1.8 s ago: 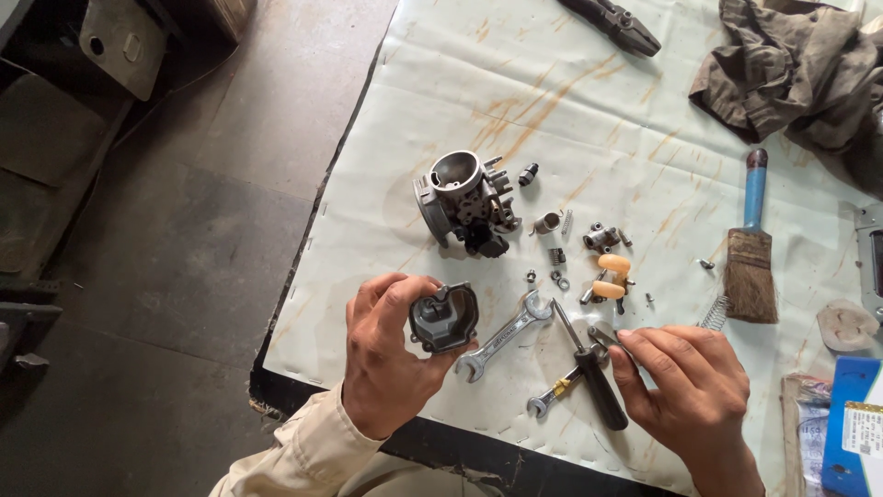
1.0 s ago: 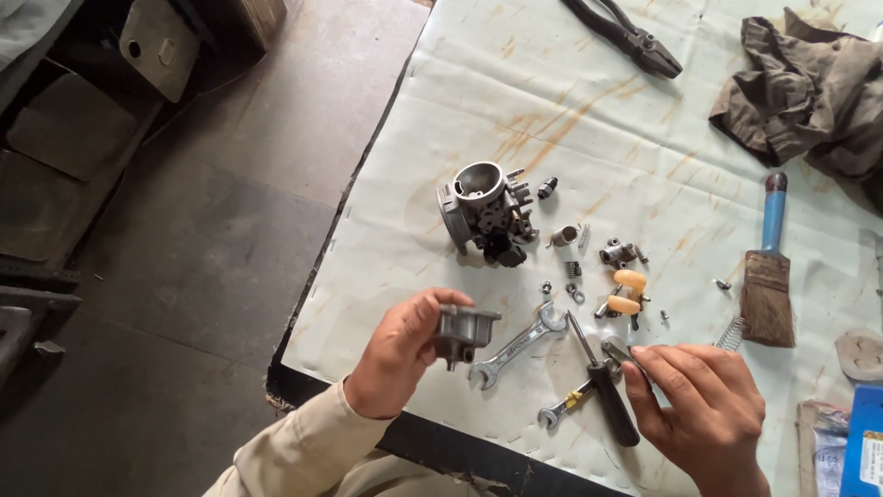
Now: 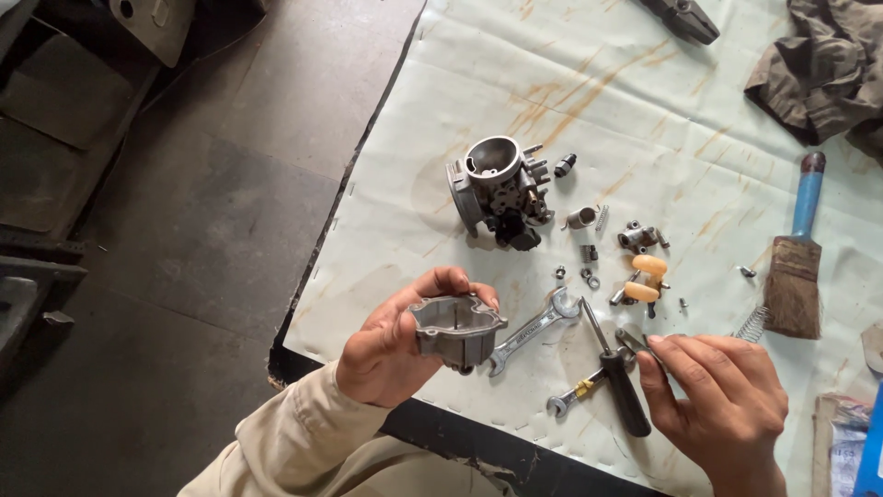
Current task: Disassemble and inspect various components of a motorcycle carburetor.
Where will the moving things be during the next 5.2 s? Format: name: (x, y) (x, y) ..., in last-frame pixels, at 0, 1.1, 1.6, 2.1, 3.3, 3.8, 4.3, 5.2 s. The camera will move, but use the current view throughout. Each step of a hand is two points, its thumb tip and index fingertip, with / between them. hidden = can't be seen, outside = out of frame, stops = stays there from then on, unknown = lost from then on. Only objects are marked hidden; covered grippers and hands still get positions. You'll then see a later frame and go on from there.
grey metal carburetor float bowl: (457, 330) (439, 293) (444, 296) (445, 296) (505, 346) (509, 346) (554, 324) (625, 314)
left hand: (403, 316)/(466, 284) (389, 271)/(470, 263) (400, 272)/(480, 265) (401, 272)/(476, 263) (462, 322)/(489, 279) (499, 386)/(495, 313) (503, 401)/(483, 333) (450, 467)/(450, 424)
right hand: (650, 346)/(658, 341) (651, 345)/(662, 338) (653, 347)/(662, 340) (651, 346)/(660, 339) (474, 372)/(526, 304) (480, 376)/(530, 302) (519, 344)/(583, 281) (577, 328)/(669, 269)

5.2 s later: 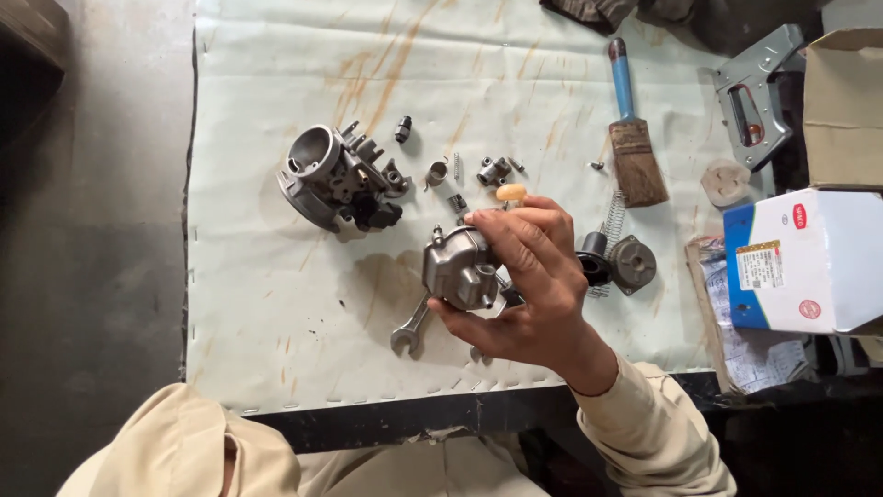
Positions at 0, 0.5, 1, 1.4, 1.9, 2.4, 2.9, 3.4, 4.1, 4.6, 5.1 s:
grey metal carburetor float bowl: (461, 268) (479, 272) (483, 277) (476, 270) (467, 282) (386, 379) (369, 359) (380, 366) (370, 345) (376, 338) (372, 327)
black diaphragm slide piston: (593, 261) (593, 261) (593, 261) (593, 261) (593, 261) (593, 261) (593, 261) (593, 261) (593, 261) (590, 269) (586, 277)
left hand: (384, 464)/(369, 426) (405, 475)/(401, 446) (440, 489)/(442, 460) outside/(603, 484) (522, 443)/(532, 388) (399, 429)/(377, 338) (394, 384)/(356, 330) (398, 381)/(363, 329) (386, 366)/(348, 314) (392, 364)/(348, 317) (383, 349)/(343, 303)
right hand: (432, 295)/(475, 214) (446, 306)/(498, 219) (451, 308)/(504, 221) (447, 304)/(493, 222) (443, 311)/(479, 235) (384, 432)/(411, 313) (635, 352)/(742, 259) (492, 462)/(514, 441) outside/(542, 493) (567, 293)/(569, 277) (594, 283)/(596, 262)

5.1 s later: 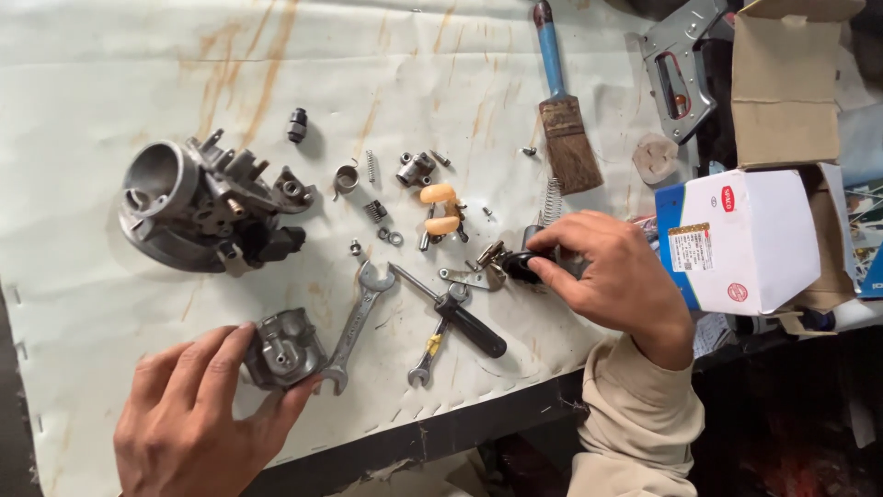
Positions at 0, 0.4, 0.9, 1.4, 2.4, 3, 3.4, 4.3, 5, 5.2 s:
grey metal carburetor float bowl: (283, 349) (280, 351) (285, 342) (124, 370) (241, 350) (241, 341) stops
black-handled screwdriver: (453, 312) (453, 312) (453, 312) (453, 312) (547, 252) (607, 235) (509, 245) (453, 222) (494, 235) (465, 260)
black diaphragm slide piston: (526, 260) (533, 250) (533, 244) (507, 235) stops
left hand: (301, 371)/(240, 328) (293, 375)/(238, 329) (301, 373)/(246, 319) (156, 436)/(17, 393) (275, 380)/(178, 371) (260, 393)/(186, 377) (434, 457)/(437, 433) (450, 484)/(461, 458) (444, 457)/(451, 418) (445, 460)/(452, 428)
right hand: (535, 268)/(535, 244) (545, 251)/(547, 239) (549, 245)/(550, 222) (456, 321)/(466, 287) (561, 262)/(546, 240) (630, 229)/(611, 220) (472, 249)/(478, 230) (445, 223)/(435, 203) (457, 226)/(455, 213) (432, 257)/(428, 244)

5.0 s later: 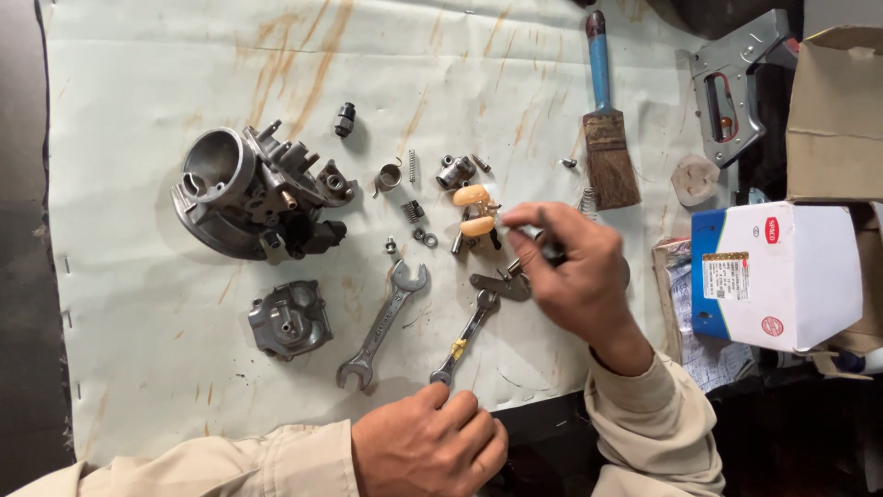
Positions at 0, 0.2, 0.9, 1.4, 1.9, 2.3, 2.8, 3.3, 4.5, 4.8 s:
black-handled screwdriver: (546, 244) (514, 267) (530, 238) (572, 220) (550, 203) (538, 178) (513, 169) (560, 282) (537, 336) (530, 339)
yellow-orange carburetor float: (475, 211) (475, 211) (497, 190) (492, 186) (515, 217) stops
small metal drain screw: (480, 163) (480, 163) (480, 163) (480, 163) (480, 163) (480, 163) (486, 223) (493, 299) (470, 356) (470, 360)
left hand: (474, 459)/(483, 421) (472, 461)/(483, 431) (475, 455)/(479, 437) (472, 459)/(475, 444) (469, 466)/(475, 447) (468, 476)/(476, 442) (468, 477)/(472, 445) (478, 397)/(465, 362) (461, 367)/(476, 353) (456, 363)/(474, 358)
right hand: (511, 232)/(510, 219) (483, 262)/(481, 248) (508, 235)/(513, 219) (555, 202)/(557, 184) (532, 204)/(532, 139) (515, 174)/(517, 154) (489, 185)/(493, 157) (502, 305)/(541, 267) (484, 364)/(523, 328) (484, 368)/(516, 334)

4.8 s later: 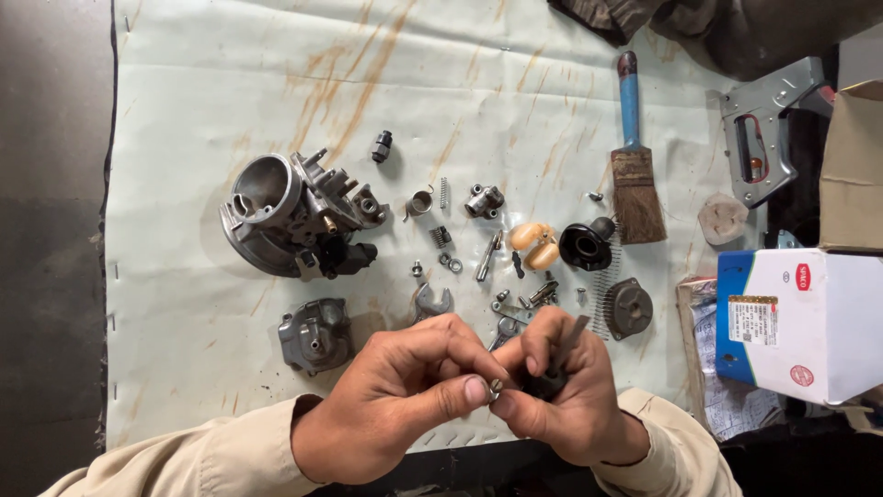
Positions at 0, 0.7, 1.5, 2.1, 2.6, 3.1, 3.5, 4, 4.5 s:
black-handled screwdriver: (553, 371) (548, 371) (546, 362) (546, 365) (529, 351) (533, 351) (538, 347) (538, 334) (557, 328)
small metal drain screw: (494, 389) (492, 392) (489, 358) (477, 352) (483, 348) (487, 359) (485, 358) (482, 343) (492, 330)
left hand: (480, 392)/(497, 388) (476, 383)/(498, 372) (476, 362)/(485, 355) (462, 342)/(449, 365) (475, 356)/(469, 341) (476, 366)/(474, 352) (478, 367)/(485, 342) (471, 355)/(454, 319) (485, 369)/(482, 346)
right hand: (505, 397)/(539, 364) (506, 398)/(531, 368) (506, 369)/(522, 344) (510, 352)/(525, 324) (517, 337)/(494, 342) (497, 367)/(495, 352) (505, 358)/(498, 345) (499, 340)/(485, 322) (517, 331)/(509, 317)

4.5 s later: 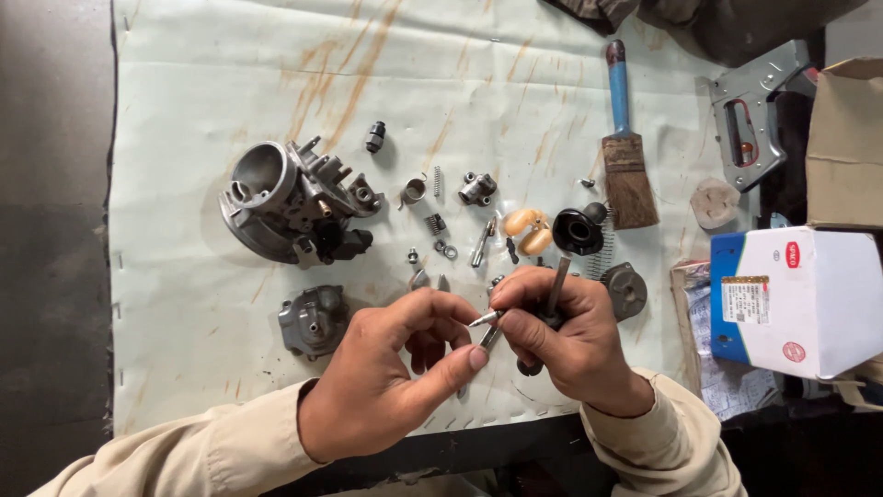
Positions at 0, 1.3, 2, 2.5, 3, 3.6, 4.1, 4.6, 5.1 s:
grey metal carburetor float bowl: (313, 322) (313, 322) (405, 338) (415, 321) (412, 324) (411, 320) (412, 305) (381, 294) (377, 294)
black-handled screwdriver: (548, 315) (531, 319) (554, 337) (548, 393) (522, 401) (506, 393) (492, 319) (509, 274) (567, 266)
small metal drain screw: (484, 319) (479, 332) (495, 336) (471, 358) (447, 357) hidden hidden hidden hidden
left hand: (476, 354)/(473, 333) (322, 352)/(264, 304) (380, 331)/(386, 343) (409, 319)/(412, 353) (405, 328)/(416, 359) (407, 324)/(413, 354) (412, 340)/(421, 323) (403, 348)/(383, 244) (373, 365)/(388, 248)
right hand: (509, 319)/(501, 306) (505, 328)/(496, 317) (504, 336)/(505, 321) (480, 362)/(495, 349) (454, 362)/(470, 351) (441, 372)/(451, 347) (432, 329)/(441, 291) (475, 305)/(479, 238) (551, 284)/(560, 248)

